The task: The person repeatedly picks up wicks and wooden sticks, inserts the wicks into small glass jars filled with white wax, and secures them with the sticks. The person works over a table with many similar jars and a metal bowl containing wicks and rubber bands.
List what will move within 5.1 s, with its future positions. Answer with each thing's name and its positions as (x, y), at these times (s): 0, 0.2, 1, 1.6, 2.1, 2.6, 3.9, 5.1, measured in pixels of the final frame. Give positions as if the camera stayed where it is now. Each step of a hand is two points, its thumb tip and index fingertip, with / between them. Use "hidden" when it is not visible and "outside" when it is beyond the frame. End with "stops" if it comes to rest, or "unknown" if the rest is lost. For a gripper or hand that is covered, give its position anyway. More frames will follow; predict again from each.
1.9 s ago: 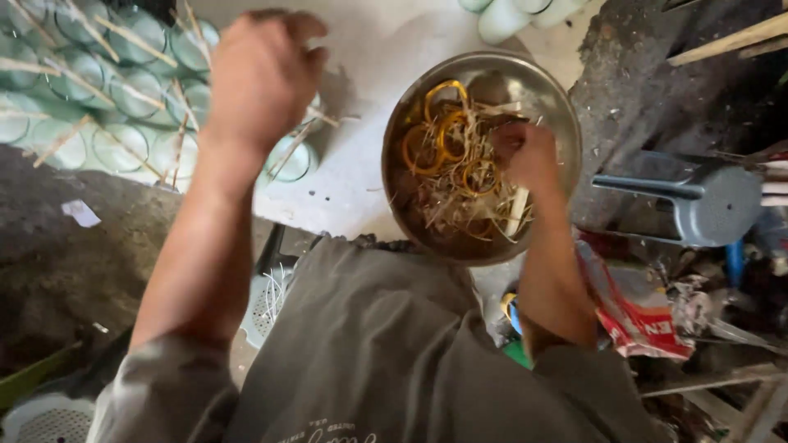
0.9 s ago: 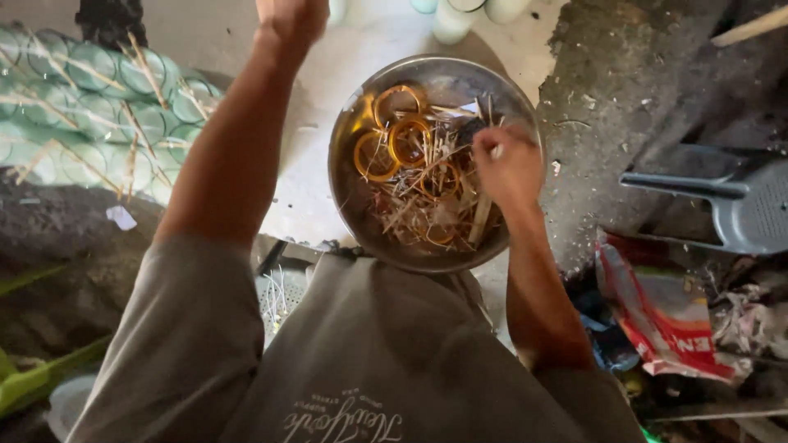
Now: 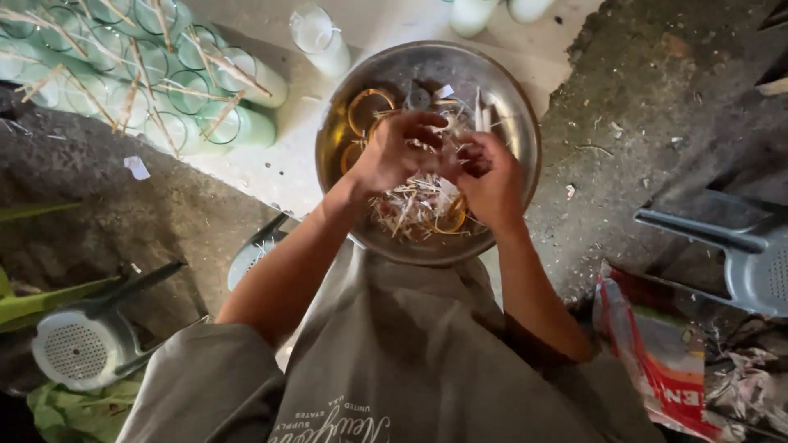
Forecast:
thin wooden stick: (448, 150) (453, 164) (452, 148) (456, 166) (433, 150) (335, 88) (304, 12) (289, 5)
left hand: (455, 158)/(448, 125) (448, 167)/(440, 139) (431, 157)/(434, 163) (451, 171)/(449, 177) (430, 157)/(418, 145) (340, 97)/(338, 78) outside (314, 19)/(315, 16)
right hand: (443, 166)/(460, 145) (447, 180)/(465, 163) (461, 155)/(481, 154) (453, 182)/(468, 174) (448, 153)/(449, 158) (368, 103)/(351, 93) (336, 40)/(319, 25) outside

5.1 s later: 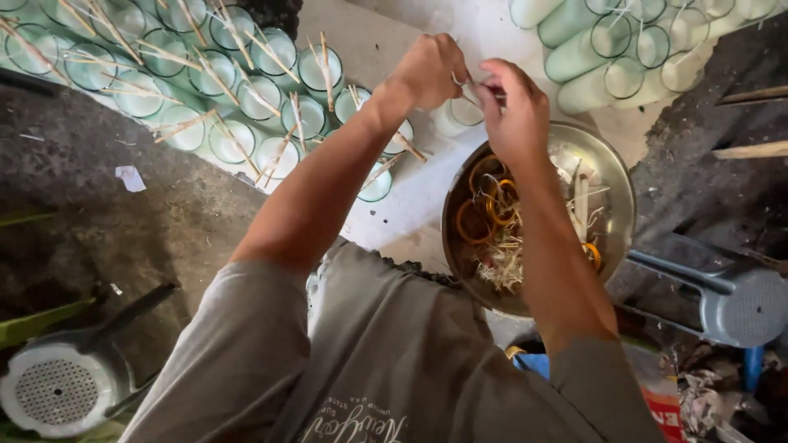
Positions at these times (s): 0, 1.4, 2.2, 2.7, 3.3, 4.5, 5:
round metal bowl of sticks and wicks: (538, 219) (538, 219) (596, 216) stops
glass jar of white wax: hidden hidden (690, 111) (690, 111) (637, 90) (464, 181) (464, 181)
thin wooden stick: (473, 89) (349, 217) stops
thin wooden stick: hidden hidden hidden hidden hidden (633, 257) (649, 229)
left hand: (460, 90)/(462, 88) (373, 262)/(358, 262) (518, 252)/(502, 237) (524, 215)/(504, 184) (620, 93)/(579, 115) (639, 264)/(621, 267) (626, 252)/(620, 221)
right hand: (480, 87)/(482, 66) (549, 218)/(575, 209) (667, 233)/(669, 233) (631, 227)/(637, 221) (615, 240)/(620, 219) (613, 264)/(618, 256) (657, 246)/(670, 243)

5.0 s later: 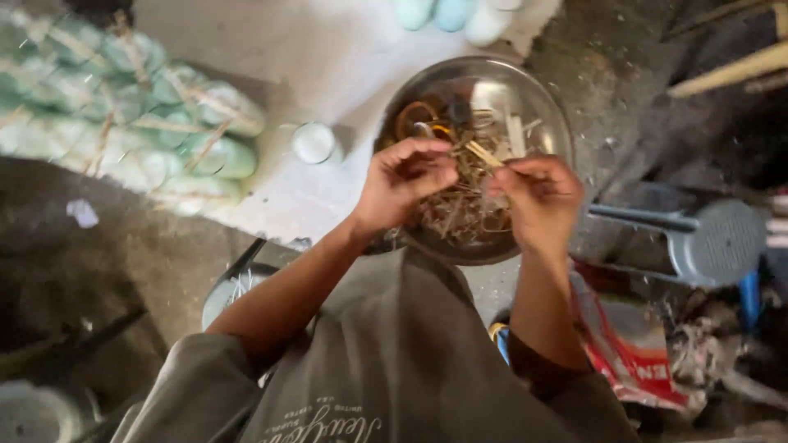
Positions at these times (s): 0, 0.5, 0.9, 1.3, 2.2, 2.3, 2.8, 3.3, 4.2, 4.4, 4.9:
glass jar of white wax: (316, 144) (316, 144) (316, 144) (316, 144) (316, 144) (316, 144) (316, 144) (283, 106) (272, 117) stops
glass jar of white wax: hidden hidden hidden hidden hidden hidden hidden hidden hidden (428, 19) (360, 89)
thin wooden stick: (484, 154) (305, 156) (302, 146) (303, 146) (297, 145) (303, 143) (305, 147) (272, 105) hidden hidden (270, 125)
left hand: (456, 181)/(448, 150) (306, 151)/(305, 149) (284, 166)/(277, 148) (293, 153)/(288, 148) (294, 148)/(294, 141) (295, 148)/(295, 140) (282, 152)/(266, 157) (288, 186)/(286, 180) (414, 22)/(414, 39) (411, 24)/(409, 39) (363, 105)/(360, 116)
right hand: (494, 171)/(509, 166) (319, 164)/(310, 159) (323, 148)/(313, 149) (325, 145)/(315, 146) (300, 134)/(298, 136) (312, 130)/(311, 130) (314, 163)/(290, 109) (279, 131)/(270, 49) (509, 145)/(519, 135) (486, 177)/(493, 167) (508, 181)/(503, 170)

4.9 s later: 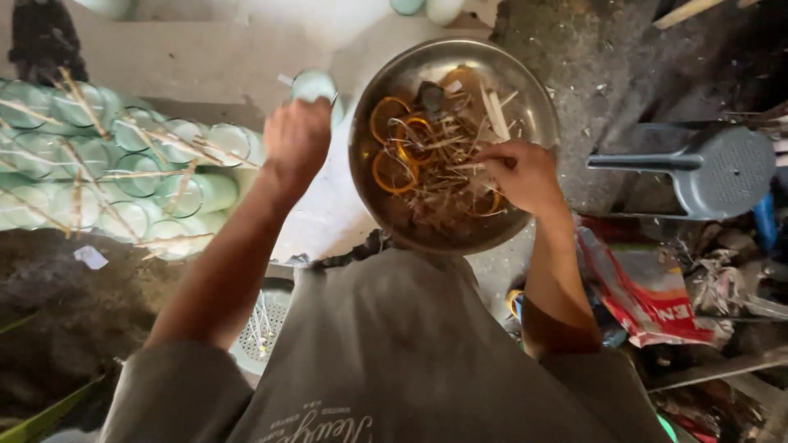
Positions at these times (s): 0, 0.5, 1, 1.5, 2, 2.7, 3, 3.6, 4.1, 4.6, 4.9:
glass jar of white wax: (316, 95) (312, 117) (312, 117) (312, 117) (312, 117) (312, 117) (312, 117) (300, 178) (230, 191) stops
thin wooden stick: (469, 165) (464, 174) (406, 149) (340, 121) (310, 113) (287, 107) (288, 112) (286, 177) (228, 191) stops
left hand: (322, 112)/(322, 123) (468, 170)/(457, 189) (460, 147)/(438, 149) (336, 130)/(331, 111) (288, 98)/(284, 85) (264, 105)/(270, 78) (254, 113)/(260, 92) (317, 249)/(311, 235) (291, 229)/(265, 212) (379, 23)/(362, 14) outside
right hand: (484, 164)/(478, 154) (461, 184)/(471, 158) (477, 195)/(481, 168) (365, 135)/(350, 128) (329, 117)/(321, 111) (288, 106)/(293, 107) (288, 103)/(310, 106) (294, 207)/(280, 133) (253, 235)/(270, 174) (454, 171)/(470, 163) (446, 150)/(445, 147)

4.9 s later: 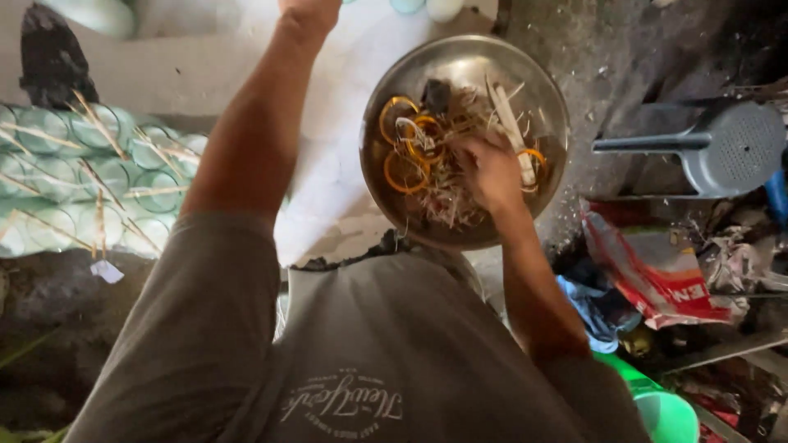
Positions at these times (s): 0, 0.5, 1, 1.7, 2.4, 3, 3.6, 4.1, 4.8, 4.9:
glass jar of white wax: hidden (312, 107) (314, 122) (314, 122) (314, 122) (314, 122) (314, 122) (314, 122) (305, 125) (310, 131)
thin wooden stick: hidden hidden hidden hidden (453, 153) (410, 135) (346, 119) (310, 114) (297, 120) (306, 126)
left hand: outside/(353, 7) (320, 132)/(313, 126) (460, 186)/(459, 178) (420, 195)/(420, 185) (445, 141)/(433, 130) (405, 136)/(400, 122) (316, 121)/(324, 128) (291, 115)/(289, 121) (252, 121)/(244, 115) (232, 164)/(226, 162)
right hand: (458, 151)/(456, 148) (465, 143)/(472, 139) (479, 166)/(486, 165) (469, 116)/(473, 106) (452, 163)/(463, 152) (430, 149)/(418, 138) (358, 124)/(353, 123) (305, 120)/(302, 109) (309, 152)/(286, 88) (314, 155)/(291, 90)

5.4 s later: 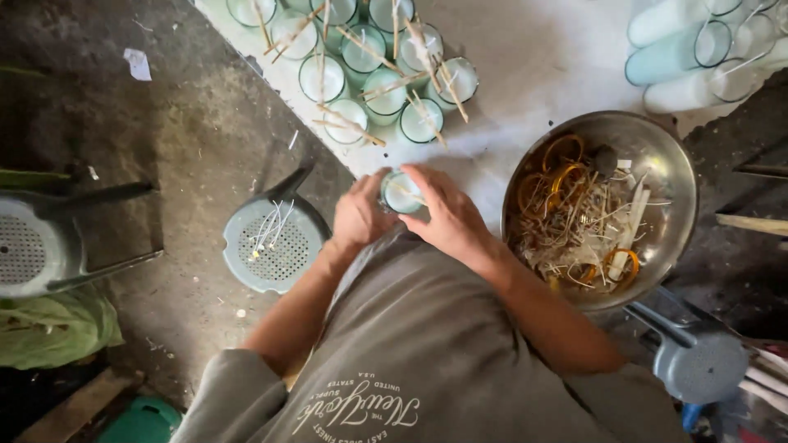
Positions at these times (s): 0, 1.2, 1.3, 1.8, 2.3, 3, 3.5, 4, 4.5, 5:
glass jar of white wax: (403, 192) (381, 165) stops
glass jar of white wax: hidden hidden (610, 26) (519, 101) (519, 101) (519, 101) (519, 101) (519, 101) (519, 101) (513, 109)
thin wooden stick: (410, 194) hidden hidden (396, 169) stops
thin wooden stick: hidden hidden hidden hidden hidden (584, 120) (546, 94) (532, 88) (538, 82) (526, 96)
right hand: (400, 216)/(403, 165) (622, 288)/(631, 288) (618, 264)/(628, 264) (593, 198)/(614, 197) (641, 261)/(655, 261) (578, 136)/(575, 132) (555, 107)/(556, 103) (524, 92)/(533, 86) (542, 88)/(543, 90) (503, 123)/(547, 55)

